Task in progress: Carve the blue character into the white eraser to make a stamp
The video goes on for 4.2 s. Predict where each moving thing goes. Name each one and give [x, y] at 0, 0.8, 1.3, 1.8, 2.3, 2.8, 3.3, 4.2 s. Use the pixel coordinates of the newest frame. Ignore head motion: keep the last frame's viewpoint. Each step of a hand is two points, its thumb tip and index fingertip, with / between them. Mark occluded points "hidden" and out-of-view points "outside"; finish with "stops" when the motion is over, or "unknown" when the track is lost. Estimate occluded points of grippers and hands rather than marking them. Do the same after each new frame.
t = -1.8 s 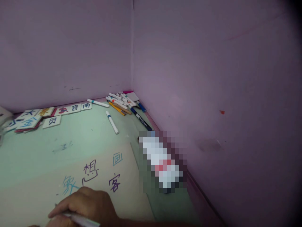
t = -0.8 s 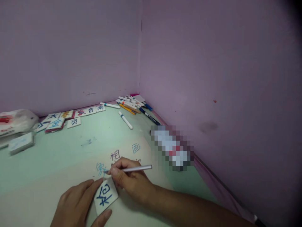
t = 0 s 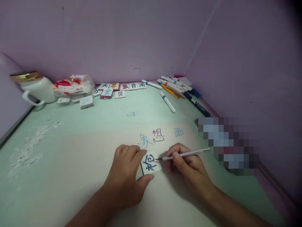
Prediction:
silver craft knife: [183, 155] [186, 152] [186, 151] [187, 152] [190, 157] [183, 153] [184, 152] [185, 156]
right hand: [172, 150]/[167, 160] [174, 149]/[170, 158] [173, 148]/[169, 158] [174, 149]/[169, 158] [172, 156]/[168, 162] [168, 155]/[167, 160] [170, 151]/[169, 161] [166, 156]/[165, 164]

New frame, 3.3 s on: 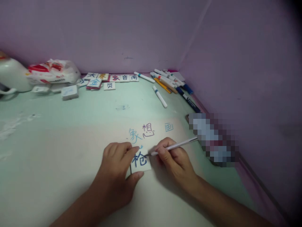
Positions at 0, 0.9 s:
right hand: [158, 147]/[157, 156] [154, 152]/[152, 160]

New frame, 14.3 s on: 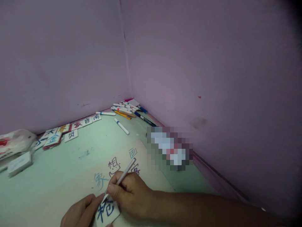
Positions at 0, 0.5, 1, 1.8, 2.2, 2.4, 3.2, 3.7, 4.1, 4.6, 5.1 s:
silver craft knife: [120, 180] [119, 180] [119, 179] [123, 177] [123, 176] [123, 178] [122, 185] stops
right hand: [108, 188]/[108, 195] [108, 187]/[109, 194] [107, 187]/[112, 194] [112, 180]/[119, 192] [111, 182]/[119, 191] [112, 183]/[119, 192] [110, 192]/[114, 202] [111, 194]/[115, 204] [110, 195]/[114, 206] [111, 193]/[115, 204] [109, 195]/[114, 207]

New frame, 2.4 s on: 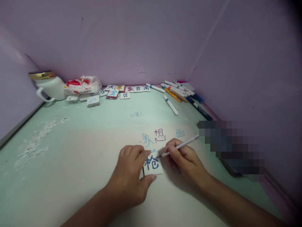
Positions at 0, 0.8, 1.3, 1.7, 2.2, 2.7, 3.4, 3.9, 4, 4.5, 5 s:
silver craft knife: [178, 147] [177, 152] [178, 152] [178, 152] [179, 152] [179, 152] [181, 145] [183, 144] [183, 145] stops
right hand: [168, 145]/[167, 155] [165, 151]/[163, 160] [164, 153]/[164, 162] [164, 153]/[163, 163] [165, 152]/[163, 161] [164, 152]/[164, 163] [170, 144]/[169, 155] [170, 144]/[170, 156] [170, 144]/[170, 156] [169, 147]/[169, 159] [168, 147]/[169, 159]

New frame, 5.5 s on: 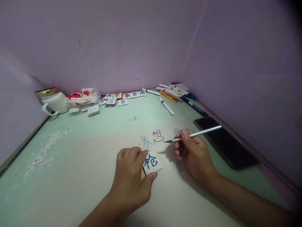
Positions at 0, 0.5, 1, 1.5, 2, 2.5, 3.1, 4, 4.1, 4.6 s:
white square eraser with dark blue character 枪: [151, 163] [152, 162] [152, 164] [155, 170] stops
silver craft knife: [193, 135] [188, 146] [186, 154] [186, 150] [185, 151] [185, 152] [181, 149] [181, 147] [181, 148] [186, 144]
left hand: [149, 171]/[148, 153] [149, 172]/[147, 157] [149, 173]/[148, 156] [161, 182]/[151, 153] [161, 181]/[152, 155] [154, 178]/[151, 163] [150, 176]/[151, 160] [148, 176]/[150, 159] [148, 176]/[150, 159] [154, 180]/[149, 158]
right hand: [181, 130]/[177, 139] [171, 145]/[170, 155] [167, 153]/[166, 161] [170, 151]/[167, 157] [166, 152]/[165, 158] [165, 154]/[163, 159] [164, 150]/[165, 159] [165, 149]/[167, 160] [164, 149]/[165, 160] [169, 145]/[171, 153]

